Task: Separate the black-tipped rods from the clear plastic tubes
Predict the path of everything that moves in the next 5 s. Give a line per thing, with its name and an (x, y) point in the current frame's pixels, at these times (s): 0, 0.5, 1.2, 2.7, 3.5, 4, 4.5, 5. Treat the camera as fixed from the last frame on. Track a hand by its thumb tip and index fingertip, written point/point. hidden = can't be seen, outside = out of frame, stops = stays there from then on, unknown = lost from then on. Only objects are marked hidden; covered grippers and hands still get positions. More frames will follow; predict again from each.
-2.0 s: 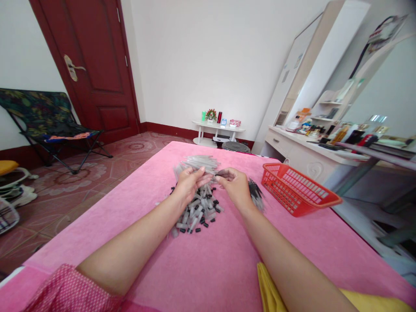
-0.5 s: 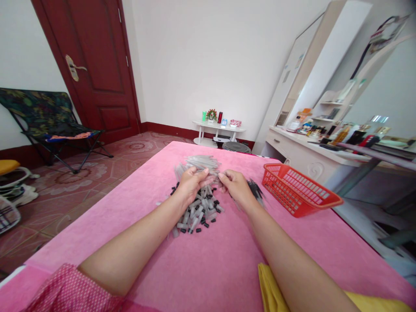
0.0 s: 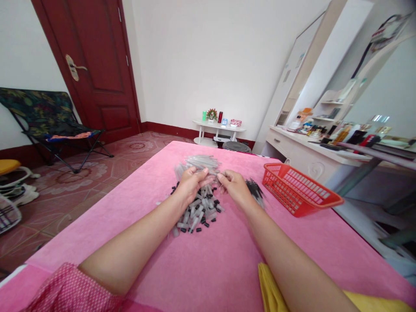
clear plastic pen tube: (209, 174) (194, 166) (205, 165) (221, 174) (218, 174) (217, 174) (223, 189) (299, 174)
clear pen cap: hidden hidden (229, 196) (235, 170) (233, 172) (231, 173) hidden hidden
left hand: (210, 170)/(208, 169) (204, 167)/(203, 166) (208, 169)/(210, 171) (217, 175)/(219, 182) (215, 177)/(216, 180) (214, 176)/(216, 177) (214, 189)/(216, 167) (194, 169)/(197, 164)
right hand: (217, 173)/(219, 182) (221, 202)/(222, 199) (234, 203)/(224, 197) (234, 169)/(234, 167) (231, 171)/(232, 170) (230, 172)/(230, 171) (225, 191)/(223, 192) (299, 177)/(302, 178)

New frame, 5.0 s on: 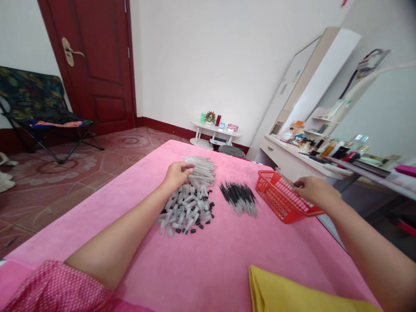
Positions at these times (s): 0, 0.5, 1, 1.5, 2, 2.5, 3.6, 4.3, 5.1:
clear plastic pen tube: hidden hidden (201, 175) (194, 166) (194, 167) (192, 168) (202, 171) (190, 167) (203, 171)
black-tipped refill rod: hidden hidden hidden hidden hidden (216, 183) (215, 173) hidden hidden
left hand: (193, 170)/(195, 166) (190, 177)/(196, 175) (196, 175)/(199, 175) (201, 166)/(201, 168) (199, 167)/(200, 168) (195, 165)/(195, 167) (201, 168)/(202, 168) (191, 166)/(192, 165) (196, 168)/(199, 169)
right hand: (290, 186)/(293, 187) (220, 186)/(214, 178) (217, 184)/(215, 181) (226, 190)/(228, 190) (230, 201)/(229, 194) (226, 191)/(223, 193) (223, 171)/(222, 167) (215, 191)/(209, 189) (217, 173)/(216, 171)

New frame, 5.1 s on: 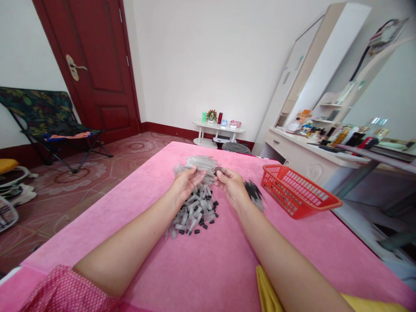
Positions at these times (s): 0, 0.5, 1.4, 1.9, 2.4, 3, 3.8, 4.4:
right hand: (216, 172)/(216, 169) (216, 169)/(217, 172) (214, 174)/(215, 173) (214, 176)/(214, 173) (216, 176)/(214, 174) (217, 171)/(216, 178) (215, 174)/(216, 179) (215, 173)/(213, 186)

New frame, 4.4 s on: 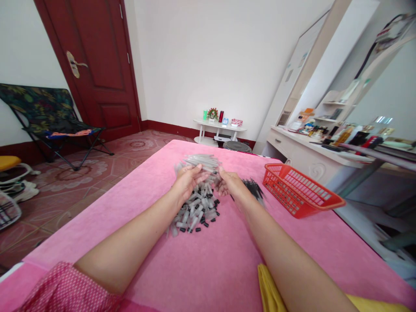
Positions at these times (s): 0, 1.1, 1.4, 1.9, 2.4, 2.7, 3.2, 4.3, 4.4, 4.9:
clear plastic pen tube: (207, 170) (191, 166) (204, 164) (214, 171) (208, 171) (208, 170) (210, 171) (216, 173) stops
left hand: (203, 166)/(203, 166) (192, 165)/(197, 162) (203, 166)/(206, 169) (214, 172)/(209, 182) (210, 170)/(206, 177) (209, 169)/(205, 175) (211, 170)/(209, 178) (213, 173)/(213, 181) (213, 172)/(213, 180) (213, 175)/(216, 174)
right hand: (216, 171)/(215, 185) (228, 208)/(224, 209) (233, 175)/(229, 172) (236, 173)/(234, 168) (223, 184)/(220, 180) (217, 190)/(214, 185) (234, 167)/(231, 168) (228, 170)/(224, 173) (227, 170)/(224, 173) (225, 170)/(224, 178)

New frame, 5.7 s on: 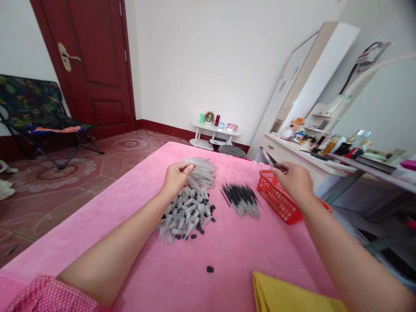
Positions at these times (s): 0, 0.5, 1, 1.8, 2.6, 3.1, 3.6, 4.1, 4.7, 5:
clear plastic pen tube: hidden hidden hidden (189, 176) (191, 167) (191, 169) (191, 170) (195, 175) (192, 167) (191, 167)
small black cap: (210, 269) (210, 269) (204, 263) hidden hidden hidden hidden hidden hidden hidden
left hand: (194, 166)/(195, 166) (189, 166)/(191, 166) (185, 165)/(187, 165) (182, 167)/(184, 168) (200, 167)/(199, 170) (197, 167)/(197, 170) (187, 164)/(189, 168) (195, 167)/(195, 171) (187, 165)/(189, 165) (186, 165)/(188, 166)
right hand: (272, 169)/(271, 168) (234, 190)/(232, 191) (212, 271)/(207, 266) (197, 189)/(201, 186) (223, 185)/(224, 186) (232, 204)/(231, 201) (223, 195)/(220, 195) (223, 192)/(221, 193) (223, 181)/(220, 179) (216, 198)/(215, 191)

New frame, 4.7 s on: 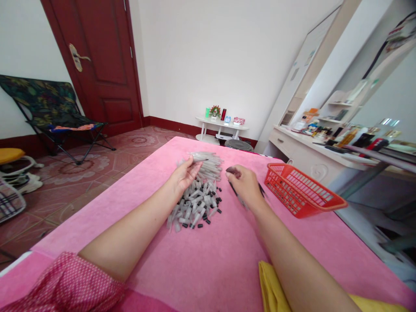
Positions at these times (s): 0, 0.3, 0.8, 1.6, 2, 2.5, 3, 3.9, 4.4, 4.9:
clear plastic pen tube: (198, 159) (196, 160) (198, 160) (208, 168) (209, 169) (210, 168) (211, 168) (208, 169) (195, 163) (217, 171)
clear pen cap: hidden hidden hidden hidden hidden hidden hidden hidden (215, 206) (238, 168)
left hand: (192, 157)/(195, 158) (191, 157)/(194, 158) (195, 158)/(197, 160) (204, 162)/(206, 166) (206, 162)/(205, 167) (208, 162)/(207, 166) (209, 163)/(209, 166) (204, 162)/(206, 162) (198, 160)/(201, 157) (218, 174)/(217, 174)
right hand: (229, 173)/(226, 171) (222, 190)/(221, 183) (225, 186)/(221, 183) (221, 176)/(219, 172) (222, 176)/(219, 172) (223, 172)/(223, 176) (222, 171)/(223, 179) (220, 178)/(220, 187) (222, 213)/(218, 212) (240, 169)/(238, 166)

